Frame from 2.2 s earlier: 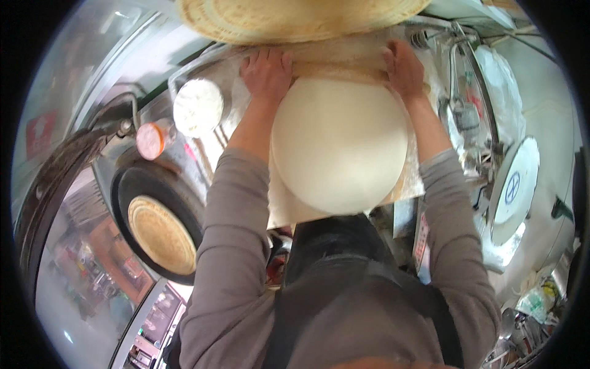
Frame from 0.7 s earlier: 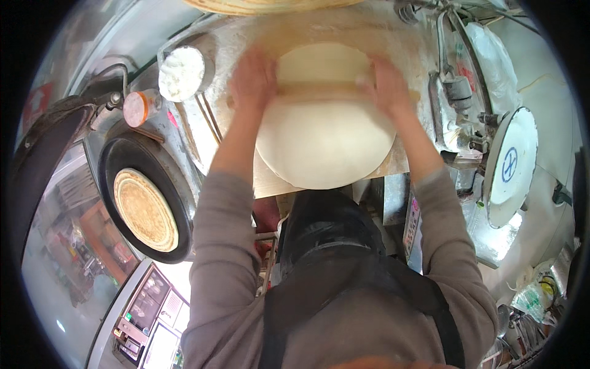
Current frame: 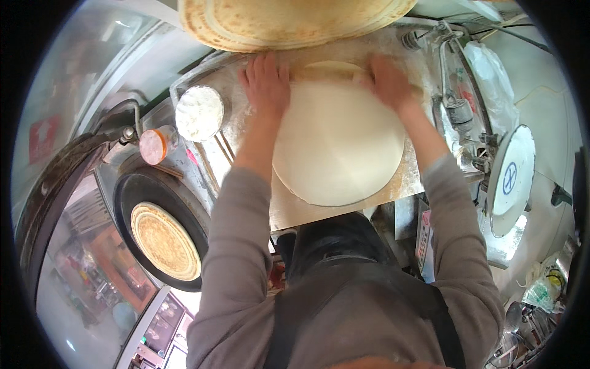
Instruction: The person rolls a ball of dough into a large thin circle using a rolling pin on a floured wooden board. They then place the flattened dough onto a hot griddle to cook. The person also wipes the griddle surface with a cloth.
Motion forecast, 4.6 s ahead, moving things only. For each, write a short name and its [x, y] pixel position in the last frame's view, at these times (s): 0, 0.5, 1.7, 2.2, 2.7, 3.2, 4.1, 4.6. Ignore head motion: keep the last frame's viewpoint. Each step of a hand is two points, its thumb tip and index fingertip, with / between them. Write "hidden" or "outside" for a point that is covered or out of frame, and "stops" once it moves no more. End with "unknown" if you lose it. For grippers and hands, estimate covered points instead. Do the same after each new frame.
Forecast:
wooden rolling pin: [332, 74] [390, 116] [342, 119] [336, 98] [387, 137] [350, 150] [342, 77] [365, 75]
round sheet of raw dough: [338, 135] [341, 147] [343, 150] [344, 143] [344, 160] [347, 161] [343, 141] [340, 137]
left hand: [286, 72]/[269, 64] [301, 182]/[297, 171] [287, 119]/[280, 117] [299, 113]/[266, 96] [283, 181]/[273, 169] [289, 136]/[275, 124] [297, 64]/[287, 61] [302, 169]/[290, 162]
right hand: [365, 70]/[376, 60] [400, 162]/[398, 142] [392, 119]/[401, 105] [372, 106]/[379, 92] [407, 187]/[407, 169] [397, 130]/[408, 117] [382, 54]/[388, 49] [388, 121]/[388, 106]

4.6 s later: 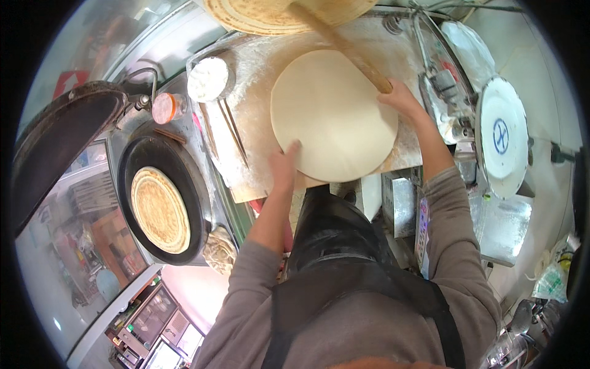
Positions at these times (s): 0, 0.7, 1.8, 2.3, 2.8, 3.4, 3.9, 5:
wooden rolling pin: [354, 57] [339, 125] [331, 70] [385, 107] [334, 125] [329, 101] [326, 72] [331, 112]
round sheet of raw dough: [334, 115] [336, 129] [333, 108] [332, 125] [332, 130] [331, 119] [331, 111] [333, 126]
left hand: [296, 142]/[287, 139] [284, 112]/[270, 103] [288, 73]/[263, 60] [281, 157]/[278, 152] [278, 115]/[264, 107] [282, 99]/[274, 91] [286, 76]/[263, 61] [270, 92]/[258, 86]
right hand: [377, 96]/[377, 85] [382, 110]/[392, 96] [359, 70]/[367, 56] [398, 154]/[394, 137] [380, 110]/[390, 94] [377, 102]/[384, 86] [352, 72]/[364, 58] [378, 85]/[387, 74]

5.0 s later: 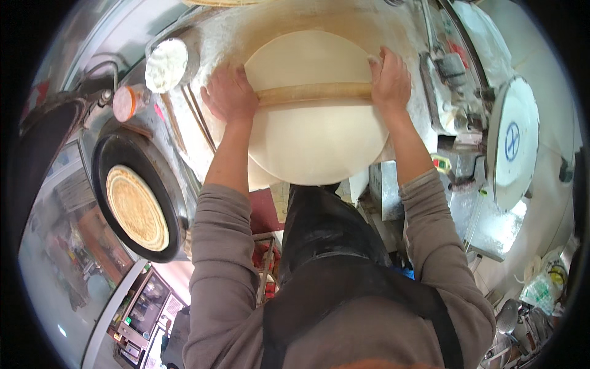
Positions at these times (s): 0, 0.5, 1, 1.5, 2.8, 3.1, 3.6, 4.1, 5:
wooden rolling pin: [313, 92] [308, 84] [305, 44] [374, 79] [311, 51] [307, 39] [373, 82] [313, 113] [305, 39]
round sheet of raw dough: [315, 109] [312, 101] [309, 88] [314, 108] [312, 95] [311, 88] [313, 108] [313, 115] [306, 94]
left hand: [241, 71]/[227, 65] [254, 86]/[241, 74] [250, 41]/[229, 39] [257, 140]/[252, 129] [256, 43]/[249, 44] [248, 47]/[222, 36] [255, 136]/[255, 130] [248, 105]/[232, 93] [253, 28]/[245, 32]
right hand: [370, 61]/[382, 50] [366, 84]/[378, 68] [339, 48]/[350, 33] [389, 131]/[388, 111] [363, 31]/[371, 22] [344, 38]/[357, 25] [387, 135]/[384, 116] [367, 102]/[381, 84] [361, 14]/[369, 8]

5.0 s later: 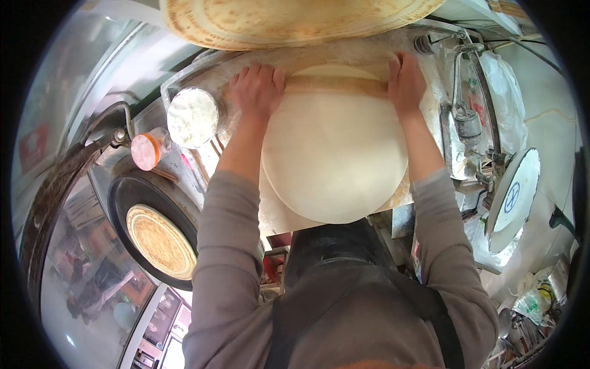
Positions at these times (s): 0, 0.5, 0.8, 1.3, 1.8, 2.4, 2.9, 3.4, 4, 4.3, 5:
wooden rolling pin: [334, 85] [350, 77] [395, 139] [340, 152] [339, 155] [330, 93] [396, 133] [339, 161] [336, 142] [331, 82] [394, 118]
round sheet of raw dough: [335, 145] [335, 143] [345, 171] [342, 165] [341, 162] [341, 150] [341, 161] [338, 160] [338, 152] [334, 141] [339, 153]
left hand: [279, 69]/[270, 73] [296, 170]/[278, 160] [265, 189]/[251, 175] [274, 137]/[258, 125] [293, 152]/[279, 134] [285, 100]/[252, 85] [290, 192]/[289, 188] [275, 154]/[259, 143] [282, 140]/[263, 122] [271, 66]/[266, 67] [285, 183]/[285, 176]
right hand: [389, 58]/[396, 51] [388, 115]/[391, 97] [411, 186]/[411, 167] [394, 127]/[405, 113] [383, 150]/[392, 126] [367, 96]/[378, 77] [408, 187]/[405, 165] [390, 144]/[403, 130] [386, 139]/[401, 117] [384, 60]/[393, 48] [406, 168]/[405, 150]

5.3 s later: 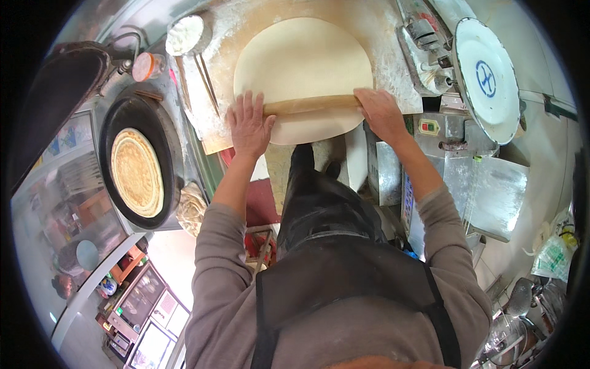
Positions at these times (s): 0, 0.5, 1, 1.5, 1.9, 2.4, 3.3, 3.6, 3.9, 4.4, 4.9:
wooden rolling pin: [312, 104] [297, 45] [299, 38] [297, 23] [346, 63] [300, 67] [293, 10] [309, 15] [357, 48] [305, 72] [296, 60]
round sheet of raw dough: [303, 81] [305, 70] [300, 66] [302, 68] [304, 75] [304, 73] [301, 57] [302, 62] [300, 71] [302, 77] [298, 64]
left hand: [270, 116]/[257, 94] [245, 19]/[241, 20] [254, 34]/[247, 29] [257, 66]/[233, 62] [236, 85]/[225, 79] [240, 53]/[232, 52] [251, 11]/[241, 8] [260, 69]/[244, 69] [249, 103]/[245, 100] [248, 66]/[236, 59] [254, 52]/[242, 37]
right hand: [362, 108]/[362, 87] [335, 19]/[346, 10] [351, 20]/[357, 12] [334, 34]/[340, 20] [375, 106]/[373, 92] [345, 47]/[354, 31] [327, 9]/[336, 1] [349, 39]/[353, 29] [371, 99]/[370, 84] [352, 57]/[362, 41] [349, 63]/[359, 43]

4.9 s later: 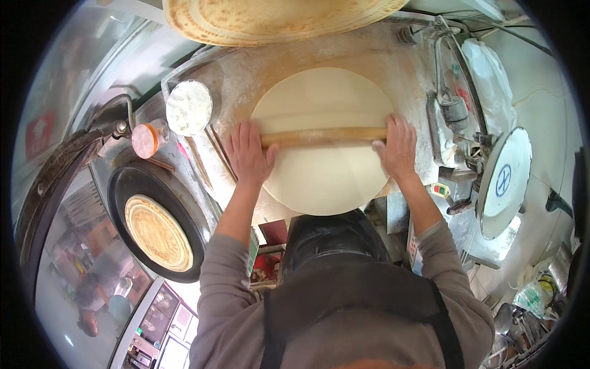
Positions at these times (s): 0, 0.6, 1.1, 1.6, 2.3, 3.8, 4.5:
wooden rolling pin: [323, 137] [319, 81] [386, 109] [330, 151] [328, 110] [329, 145] [320, 101]
left hand: [276, 128]/[260, 109] [272, 83]/[246, 69] [283, 181]/[278, 169] [270, 148]/[252, 136] [274, 113]/[263, 102] [267, 137]/[252, 127] [262, 96]/[255, 93]
right hand: [374, 133]/[386, 110] [357, 80]/[364, 64] [397, 158]/[395, 138] [382, 139]/[395, 124] [382, 107]/[391, 90] [377, 125]/[388, 110] [373, 84]/[382, 69]

